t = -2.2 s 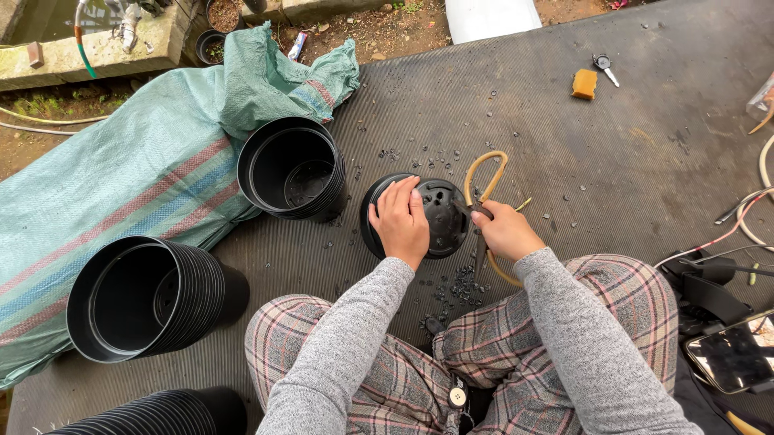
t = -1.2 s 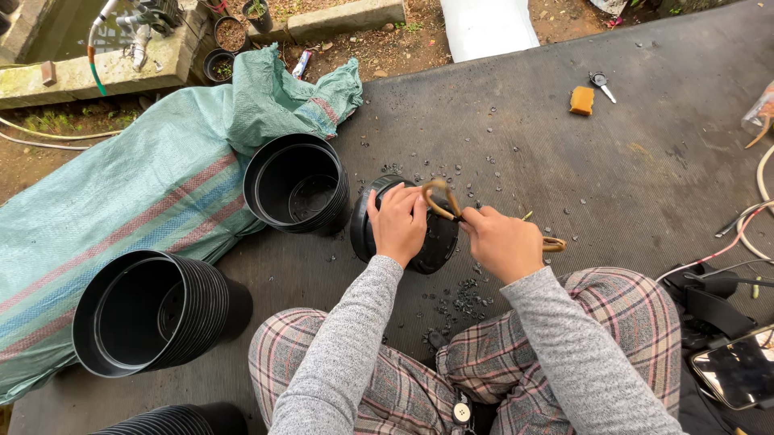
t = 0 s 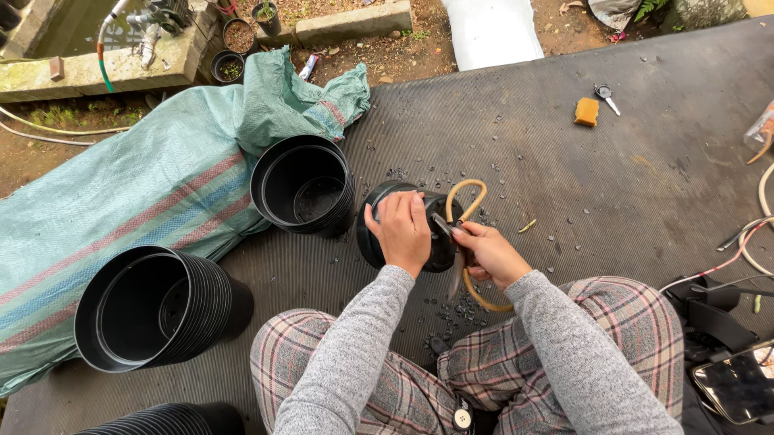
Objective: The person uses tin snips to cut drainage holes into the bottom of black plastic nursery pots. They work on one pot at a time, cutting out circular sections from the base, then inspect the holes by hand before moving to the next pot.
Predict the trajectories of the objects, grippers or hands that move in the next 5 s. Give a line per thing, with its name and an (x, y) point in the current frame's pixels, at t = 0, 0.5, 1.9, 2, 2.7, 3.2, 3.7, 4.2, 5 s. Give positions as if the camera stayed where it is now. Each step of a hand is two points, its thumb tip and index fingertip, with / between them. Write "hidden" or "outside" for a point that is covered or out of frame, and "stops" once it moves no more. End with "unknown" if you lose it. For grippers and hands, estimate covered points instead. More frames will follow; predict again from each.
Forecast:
snips with tan loop handles: (463, 237) (474, 235) (471, 241) (465, 242) (471, 245) (487, 228) (489, 226) (489, 227) (499, 222)
left hand: (416, 199)/(421, 197) (423, 201)/(433, 192) (415, 203)/(431, 197) (409, 203)/(424, 196) (392, 197)/(409, 191) (428, 212)/(416, 189) (432, 220)/(419, 191) (437, 232)/(422, 193) (428, 215)/(422, 191)
right hand: (458, 228)/(453, 240) (466, 238)/(475, 234) (467, 244)/(473, 240) (464, 248)/(466, 241) (463, 247)/(465, 239) (485, 232)/(489, 233) (485, 228)/(490, 230) (486, 231)/(490, 231) (495, 224)/(500, 223)

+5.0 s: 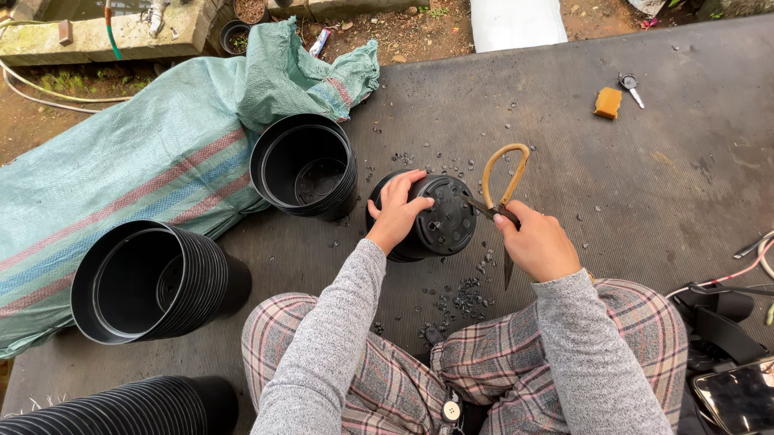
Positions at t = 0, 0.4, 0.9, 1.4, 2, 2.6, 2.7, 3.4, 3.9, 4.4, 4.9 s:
black plastic nursery pot: (422, 215) (423, 216) (426, 215) (427, 215) (435, 222) (428, 217) (428, 220) (431, 227) (437, 232) (442, 236) (436, 233)
snips with tan loop handles: (503, 215) (505, 216) (502, 217) (500, 218) (494, 231) (484, 226) (481, 225) (505, 228) (507, 236) (502, 224) (502, 232)
left hand: (430, 203)/(426, 178) (440, 221)/(429, 180) (443, 224)/(436, 179) (445, 226)/(441, 182) (460, 241)/(462, 196) (455, 228)/(446, 185) (452, 218)/(447, 188) (429, 193)/(444, 192) (442, 210)/(455, 199) (445, 218)/(459, 206) (431, 210)/(448, 200)
right hand: (499, 217)/(505, 215) (501, 217)/(507, 217) (497, 220)/(504, 223) (497, 222)/(505, 224) (491, 236)/(500, 234) (480, 222)/(473, 230) (479, 222)/(471, 228) (500, 232)/(509, 230) (503, 242)/(514, 239) (511, 231)/(506, 228) (497, 241)/(501, 245)

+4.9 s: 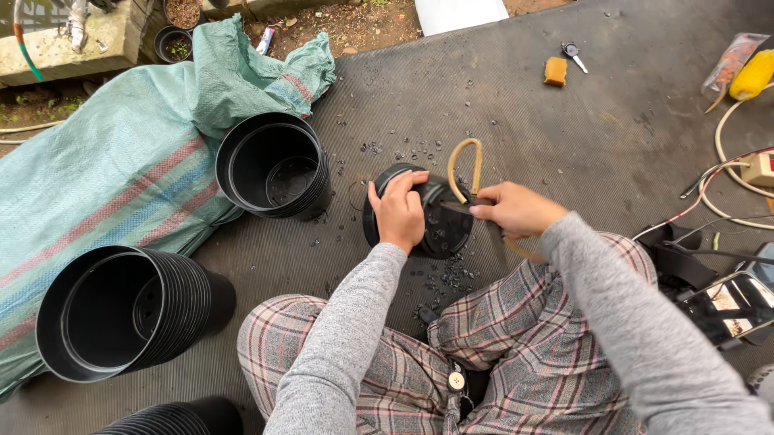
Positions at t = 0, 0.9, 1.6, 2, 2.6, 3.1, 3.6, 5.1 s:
black plastic nursery pot: (418, 213) (404, 180) (401, 197) (402, 198) (408, 197) (409, 198) (409, 198) (415, 200)
snips with tan loop handles: (480, 203) (454, 192) (453, 213) (469, 212) (478, 202) stops
left hand: (411, 191)/(426, 179) (384, 171)/(393, 163) (396, 173)/(402, 160) (395, 173)/(402, 161) (411, 179)/(417, 164) (413, 182)/(421, 165) (413, 181)/(423, 166) (421, 184)/(428, 170)
right hand: (477, 211)/(480, 216) (446, 196)/(454, 190) (450, 218)/(452, 215) (466, 214)/(470, 213) (474, 205)/(482, 204) (476, 205)/(486, 204) (478, 206)/(488, 205) (479, 212)/(484, 210)

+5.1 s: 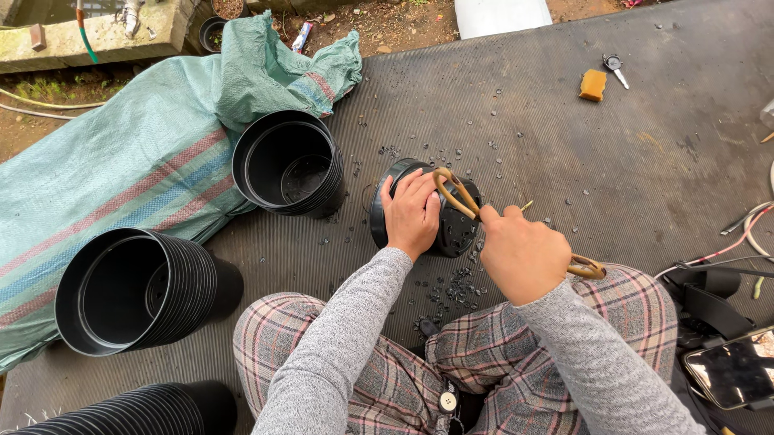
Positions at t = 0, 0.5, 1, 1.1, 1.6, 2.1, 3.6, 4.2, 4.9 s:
black plastic nursery pot: (426, 209) (428, 211) (415, 202) (420, 193) (410, 200) (409, 199) (416, 199) (420, 196) (398, 182)
snips with tan loop handles: (489, 221) (488, 223) (467, 228) (459, 229) (460, 241) (482, 228) (460, 239) (490, 230) (440, 246)
left hand: (433, 193)/(442, 179) (436, 201)/(446, 183) (410, 186)/(413, 169) (399, 178)/(401, 164) (404, 182)/(411, 167) (403, 180)/(411, 165) (413, 182)/(423, 169) (400, 171)/(365, 161) (419, 215)/(416, 206)
right hand: (489, 229)/(495, 227) (484, 228)/(486, 219) (456, 212)/(451, 222) (454, 219)/(455, 209) (461, 238)/(463, 239) (477, 225)/(484, 225) (466, 232)/(467, 242) (498, 185)/(499, 194) (450, 232)/(467, 221)

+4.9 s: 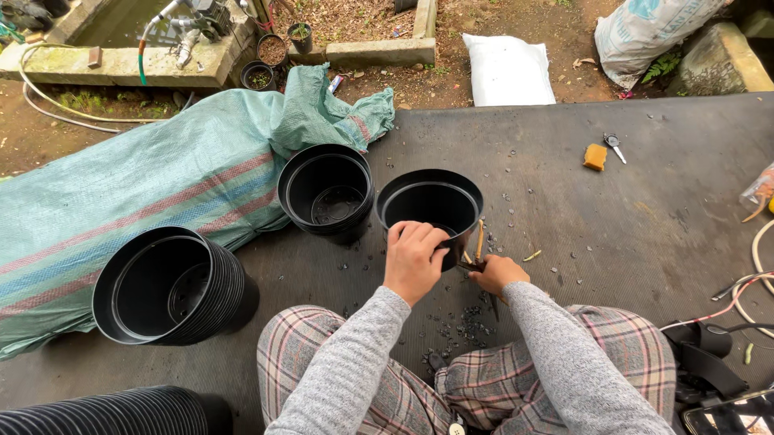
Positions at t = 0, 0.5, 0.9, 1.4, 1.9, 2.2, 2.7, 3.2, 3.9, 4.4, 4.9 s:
black plastic nursery pot: (429, 217) (455, 217) (475, 203) (458, 217) (503, 250) (500, 242) (502, 243) stops
snips with tan loop handles: (481, 267) (495, 283) stops
left hand: (444, 249)/(444, 240) (450, 251)/(456, 248) (470, 260)/(469, 236) (426, 248)/(396, 215) (454, 276)/(446, 225) (452, 269)/(441, 219) stops
right hand: (464, 273)/(479, 264) (513, 214)/(511, 219) (515, 215)/(509, 206) (493, 222)/(518, 193) (460, 259)/(459, 233) (453, 255)/(448, 229) (458, 254)/(458, 229) (455, 255)/(457, 229) (460, 259)/(461, 232) stops

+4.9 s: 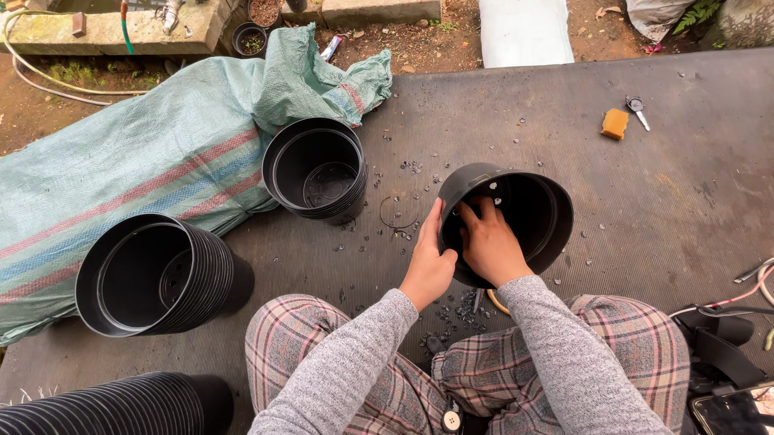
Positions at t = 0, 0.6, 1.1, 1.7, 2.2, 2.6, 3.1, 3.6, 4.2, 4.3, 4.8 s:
black plastic nursery pot: (504, 225) (507, 233) (509, 228) (507, 232) (513, 238) (469, 200) (469, 171) (477, 189) (482, 188) (486, 187) (479, 184)
left hand: (449, 253)/(437, 198) (451, 260)/(441, 204) (451, 258)/(440, 201) (450, 259)/(441, 204) (453, 266)/(448, 211) (429, 236)/(410, 192) (414, 198)/(397, 182) (414, 200)/(406, 174) (413, 196)/(410, 198) (416, 199)/(414, 201) (418, 348)/(398, 321)
right hand: (464, 235)/(460, 201) (468, 237)/(464, 215) (475, 231)/(478, 193) (473, 231)/(475, 200) (472, 232)/(478, 205) (440, 235)/(441, 223) (476, 207)/(479, 197) (551, 177)/(531, 174) (556, 177)/(537, 175) (559, 175)/(543, 173) (555, 174)/(540, 167)

